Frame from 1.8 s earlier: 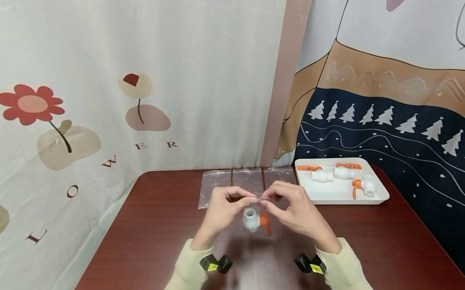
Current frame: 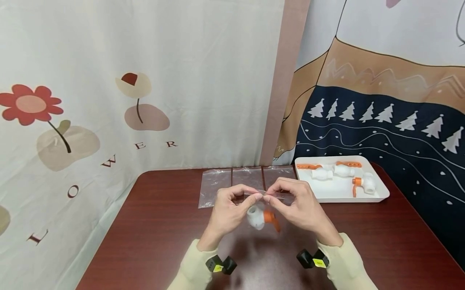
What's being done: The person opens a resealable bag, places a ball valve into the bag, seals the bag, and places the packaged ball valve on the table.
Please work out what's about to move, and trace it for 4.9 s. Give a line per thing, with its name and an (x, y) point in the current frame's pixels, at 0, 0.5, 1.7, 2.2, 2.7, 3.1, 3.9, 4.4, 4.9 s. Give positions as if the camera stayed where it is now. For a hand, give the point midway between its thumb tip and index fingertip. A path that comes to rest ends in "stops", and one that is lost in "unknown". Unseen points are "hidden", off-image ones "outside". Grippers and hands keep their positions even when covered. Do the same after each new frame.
left hand: (255, 196) (251, 194) (245, 190) (252, 193) (259, 196) (256, 197) (246, 191) (241, 189) (239, 187)
right hand: (259, 200) (265, 197) (280, 194) (272, 200) (258, 202) (258, 203) (266, 200) (274, 197) (275, 193)

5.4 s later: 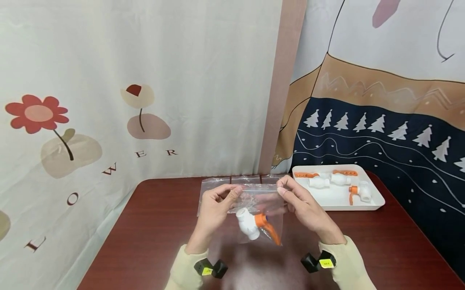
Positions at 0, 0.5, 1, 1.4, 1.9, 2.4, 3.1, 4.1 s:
clear resealable bag containing a ball valve: (258, 217) (259, 215) (251, 216) (233, 213) (204, 213) (184, 218) (166, 229) (164, 230)
left hand: (236, 190) (241, 203) (234, 202) (215, 199) (188, 199) (168, 208) (152, 219) (149, 220)
right hand: (273, 193) (274, 188) (268, 190) (269, 196) (288, 199) (300, 204) stops

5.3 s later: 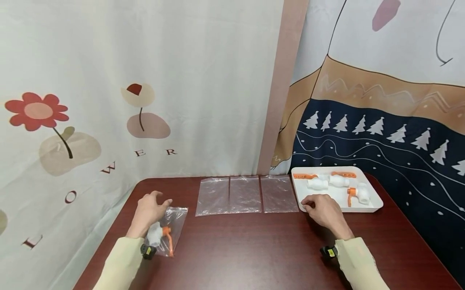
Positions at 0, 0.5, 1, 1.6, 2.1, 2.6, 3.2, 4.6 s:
empty clear resealable bag: (213, 197) (213, 197) (214, 197) (211, 203) (209, 207) stops
left hand: (159, 199) (194, 194) (211, 198) (208, 207) (207, 202) (195, 191) (195, 196) (189, 187)

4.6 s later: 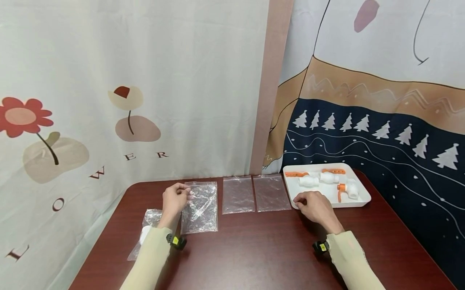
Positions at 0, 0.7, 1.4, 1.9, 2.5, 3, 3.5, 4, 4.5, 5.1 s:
empty clear resealable bag: (200, 207) (209, 210) (227, 216) (242, 222) (251, 226) (255, 221) (253, 224) (254, 221) stops
left hand: (182, 189) (191, 192) (212, 198) (231, 203) (242, 204) (236, 199) (247, 212) stops
right hand: (290, 204) (290, 204) (273, 196) (254, 199) (252, 203) (254, 206) (247, 210) (244, 217) stops

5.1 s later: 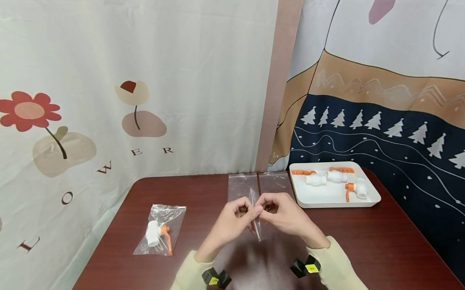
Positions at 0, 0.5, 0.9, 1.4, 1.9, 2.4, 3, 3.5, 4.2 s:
empty clear resealable bag: (256, 219) (254, 217) (253, 215) (252, 214) (251, 211) (251, 213) (247, 217) (243, 214) (242, 214)
left hand: (252, 213) (249, 212) (244, 211) (232, 216) (221, 215) (238, 204) (236, 199) (230, 196) (230, 197)
right hand: (249, 213) (247, 212) (250, 212) (258, 214) (265, 211) (265, 209) (258, 207) (268, 194) (290, 178)

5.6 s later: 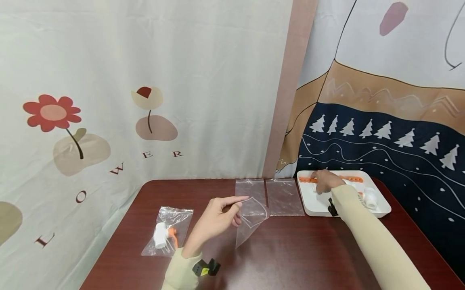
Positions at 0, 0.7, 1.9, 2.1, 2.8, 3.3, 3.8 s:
white ball valve with orange handle: (316, 183) (312, 180) (303, 182) (299, 184) (287, 185) (279, 186) (270, 195)
right hand: (310, 186) (305, 183) (297, 181) (293, 182) (282, 182) (275, 188) (264, 198)

